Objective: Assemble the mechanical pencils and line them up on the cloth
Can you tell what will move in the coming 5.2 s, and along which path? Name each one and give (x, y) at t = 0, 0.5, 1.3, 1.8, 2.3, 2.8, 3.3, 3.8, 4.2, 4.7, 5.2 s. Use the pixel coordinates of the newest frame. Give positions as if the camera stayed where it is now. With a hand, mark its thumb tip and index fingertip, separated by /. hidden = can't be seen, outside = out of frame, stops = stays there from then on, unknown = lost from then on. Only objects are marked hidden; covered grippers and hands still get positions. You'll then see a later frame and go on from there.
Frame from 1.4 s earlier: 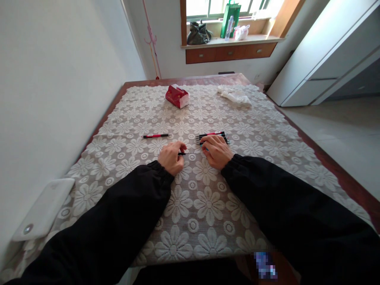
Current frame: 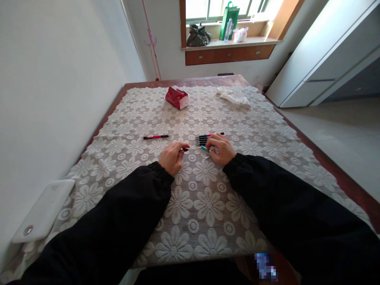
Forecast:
teal mechanical pencil barrel: (206, 150) (209, 152) (211, 152) (211, 152) (208, 150) (206, 146) (202, 150) (200, 154) stops
left hand: (182, 152)/(189, 148) (182, 154)/(189, 152) (184, 158)/(201, 149) (179, 160)/(201, 151) (177, 159)/(198, 148) (177, 159)/(198, 148) (180, 157)/(198, 149) (191, 156)/(193, 152) stops
right hand: (211, 151)/(208, 151) (204, 153)/(203, 154) (202, 150)/(202, 148) (202, 151)/(200, 146) (203, 151)/(204, 148) (208, 145)/(203, 146) (205, 150)/(197, 150) (198, 156)/(195, 155) (195, 158)/(194, 154) (195, 157)/(194, 153) (194, 155)/(194, 152)

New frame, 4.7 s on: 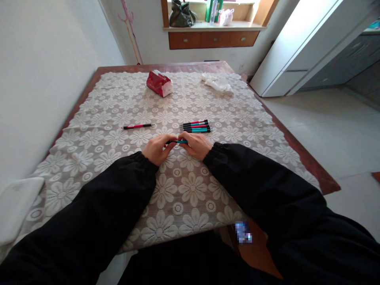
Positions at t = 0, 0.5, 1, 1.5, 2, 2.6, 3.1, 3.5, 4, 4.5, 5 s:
left hand: (175, 143)/(176, 141) (177, 144)/(175, 141) (176, 144)/(176, 142) (175, 143)/(174, 142) (176, 142)/(173, 144) (175, 142)/(173, 145) (177, 145)/(174, 142) (177, 145)/(175, 142) (171, 140)/(170, 145) (170, 138)/(169, 142) (173, 141)/(173, 141)
right hand: (178, 145)/(177, 141) (177, 143)/(178, 140) (177, 145)/(178, 143) (177, 144)/(178, 141) (178, 144)/(179, 142) (178, 144)/(179, 142) (178, 145)/(182, 145) (178, 145)/(182, 145) (182, 139)/(183, 138) stops

